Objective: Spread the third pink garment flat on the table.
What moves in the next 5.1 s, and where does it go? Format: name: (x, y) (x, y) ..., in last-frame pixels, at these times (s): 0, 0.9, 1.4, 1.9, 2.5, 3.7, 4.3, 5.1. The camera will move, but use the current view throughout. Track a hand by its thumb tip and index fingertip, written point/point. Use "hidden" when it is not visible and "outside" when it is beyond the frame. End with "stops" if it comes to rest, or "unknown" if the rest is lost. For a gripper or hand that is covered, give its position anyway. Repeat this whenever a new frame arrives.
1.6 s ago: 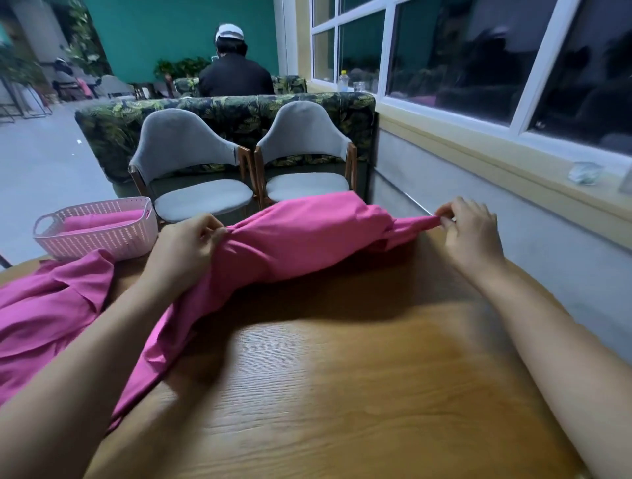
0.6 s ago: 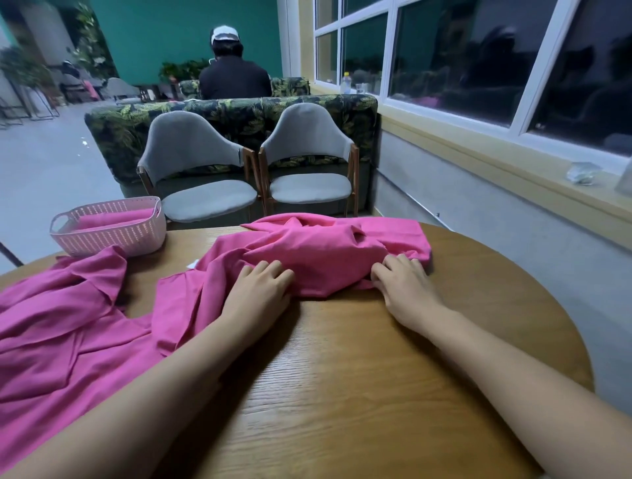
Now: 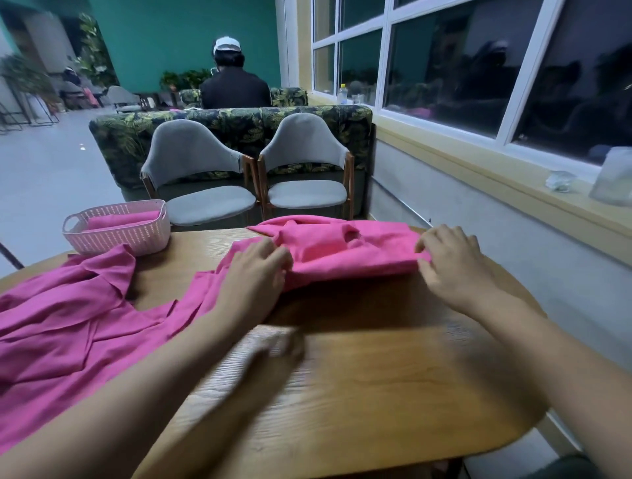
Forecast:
pink garment with white tag: (316, 254) (298, 262) (289, 266) (304, 279) (303, 289) (309, 321) (339, 327) (356, 311)
left hand: (279, 274)/(285, 268) (238, 305)/(248, 281) (236, 263)/(232, 241) (285, 330)/(263, 308) (335, 332)/(330, 332) (272, 286)/(266, 278) (298, 304)/(289, 279) (290, 293)/(284, 283)
right hand: (426, 260)/(424, 254) (363, 273)/(362, 278) (384, 222)/(382, 215) (340, 319)/(337, 307) (367, 298)/(373, 303) (353, 291)/(367, 277) (418, 286)/(435, 270) (417, 288)/(426, 270)

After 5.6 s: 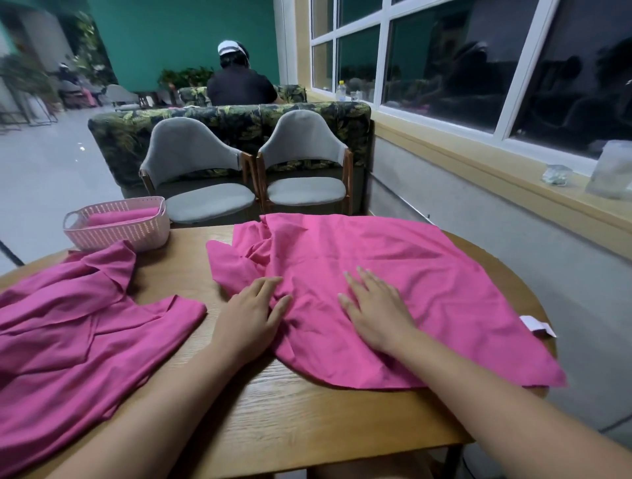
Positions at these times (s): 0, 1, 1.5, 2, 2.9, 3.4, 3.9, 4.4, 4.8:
pink garment with white tag: (380, 291) (378, 288) (366, 291) (351, 289) (362, 289) (354, 300) (323, 296) (317, 295) (318, 297)
left hand: (289, 297)/(281, 281) (243, 331)/(247, 325) (199, 290)/(200, 283) (155, 303)/(154, 304) (222, 300)/(210, 277) (201, 266)/(192, 261) (232, 230)/(226, 225) (221, 228)/(212, 222) (210, 231)/(192, 226)
right hand: (342, 295)/(349, 270) (315, 284)/(319, 282) (304, 295)/(309, 277) (306, 293)/(308, 278) (305, 298)/(308, 278) (303, 279)/(320, 292) (309, 257)/(312, 246) stops

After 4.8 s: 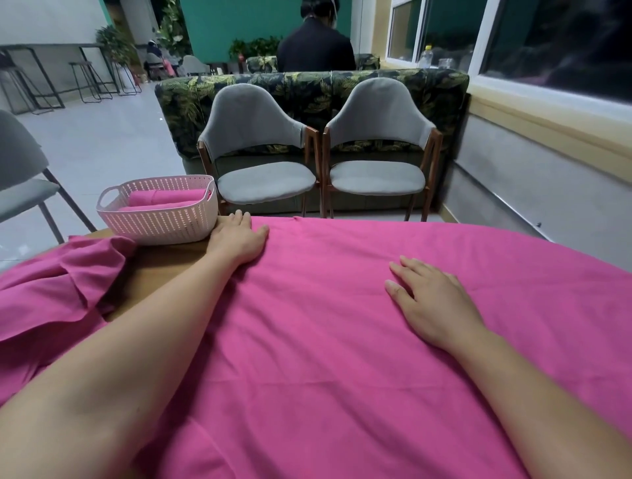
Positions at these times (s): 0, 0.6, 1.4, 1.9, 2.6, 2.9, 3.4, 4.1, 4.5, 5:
pink garment with white tag: (395, 336) (395, 333) (413, 372) (422, 384) (445, 403) (451, 417) (441, 436) outside outside outside
left hand: (263, 225)/(243, 214) (283, 224)/(272, 211) (283, 329)/(277, 296) (211, 329)/(209, 300) (254, 421)/(259, 352) (227, 441)/(235, 368) outside/(267, 413) outside outside outside
right hand: (390, 280)/(392, 260) (388, 279)/(391, 256) (405, 296)/(411, 277) (404, 322)/(425, 291) (414, 338)/(430, 303) (467, 410)/(467, 358) outside/(532, 410) outside outside outside

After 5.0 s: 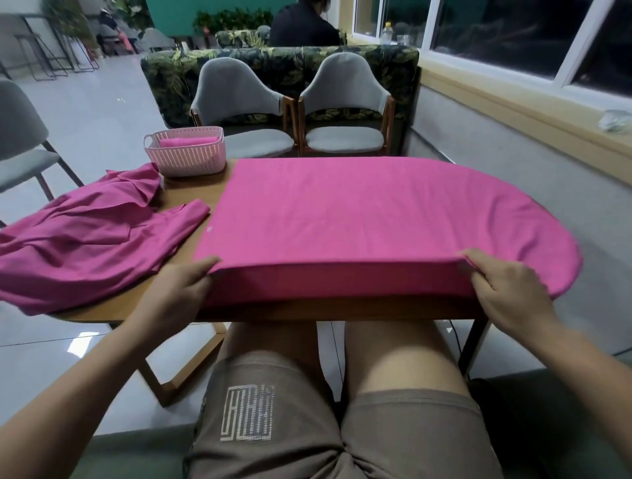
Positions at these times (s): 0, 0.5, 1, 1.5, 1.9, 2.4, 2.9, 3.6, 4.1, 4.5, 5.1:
pink garment with white tag: (380, 227) (372, 238) (376, 254) (377, 235) (382, 230) (376, 258) (380, 245) (378, 265) (372, 265) (382, 249) (380, 264)
left hand: (219, 273)/(231, 270) (238, 250)/(247, 245) (231, 287)/(246, 279) (239, 222)/(247, 218) (248, 228)/(253, 225) (224, 295)/(236, 285) (245, 222)/(254, 219) (240, 254)/(250, 253) (227, 259)/(236, 255) (246, 219)/(251, 214) (248, 240)/(255, 239)
right hand: (467, 266)/(458, 269) (427, 248)/(428, 247) (458, 290)/(444, 282) (429, 215)/(421, 210) (417, 228)/(413, 219) (445, 286)/(431, 269) (426, 226)/(419, 216) (434, 256)/(426, 241) (450, 250)/(437, 238) (409, 209)/(407, 210) (429, 244)/(422, 231)

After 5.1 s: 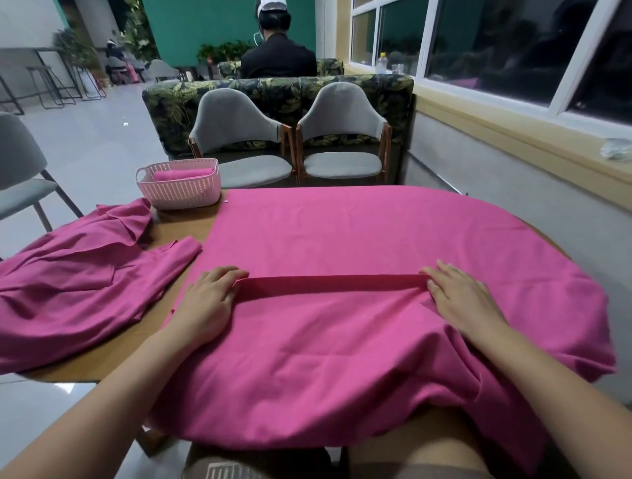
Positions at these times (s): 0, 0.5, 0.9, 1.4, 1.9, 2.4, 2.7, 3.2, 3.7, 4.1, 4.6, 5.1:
pink garment with white tag: (380, 306) (379, 319) (373, 302) (377, 310) (375, 324) (371, 312) (364, 301) (351, 279) (350, 278) (354, 290) (357, 280) (349, 277)
left hand: (238, 282)/(247, 278) (227, 319)/(241, 309) (237, 259)/(245, 251) (237, 273)/(245, 264) (230, 315)/(240, 303) (229, 268)/(239, 258) (232, 223)/(222, 236) (245, 184)/(243, 191) (251, 211)/(250, 212) (244, 229)/(246, 228) (249, 201)/(249, 202) (241, 213)/(244, 211)
right hand: (432, 283)/(424, 268) (454, 322)/(442, 304) (419, 243)/(414, 239) (424, 267)/(417, 257) (452, 313)/(439, 297) (440, 263)/(431, 254) (431, 215)/(430, 225) (403, 178)/(404, 186) (397, 206)/(397, 206) (404, 221)/(402, 221) (408, 218)/(409, 225) (400, 195)/(398, 200)

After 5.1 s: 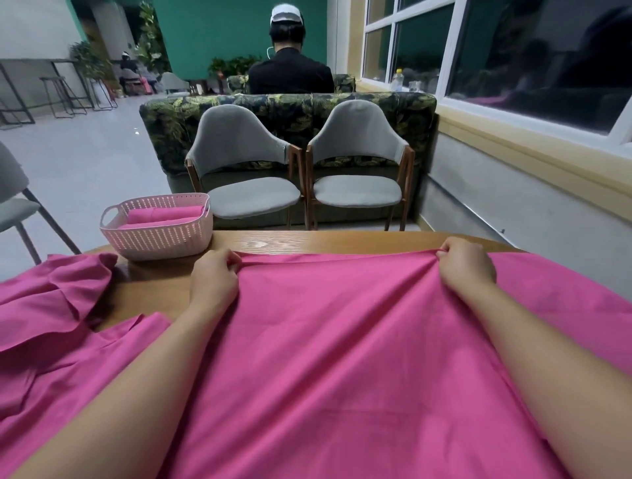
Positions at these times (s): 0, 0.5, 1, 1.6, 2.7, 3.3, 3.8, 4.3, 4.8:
pink garment with white tag: (375, 365) (377, 359) (379, 366) (373, 359) (384, 354) (394, 351) (391, 361) stops
left hand: (234, 268)/(239, 265) (232, 256)/(232, 257) (224, 260)/(227, 259) (221, 259)/(220, 260) (281, 248)/(286, 246) (386, 259)/(379, 257) (378, 262)/(370, 260) (369, 259)/(361, 258) (376, 257)/(372, 256)
right hand: (442, 251)/(441, 258) (438, 259)/(441, 265) (445, 265)/(448, 272) (438, 256)/(436, 261) (438, 255)/(436, 261) (437, 255)/(435, 260) (435, 262)/(437, 265) (431, 258)/(435, 264) (430, 257)/(432, 263)

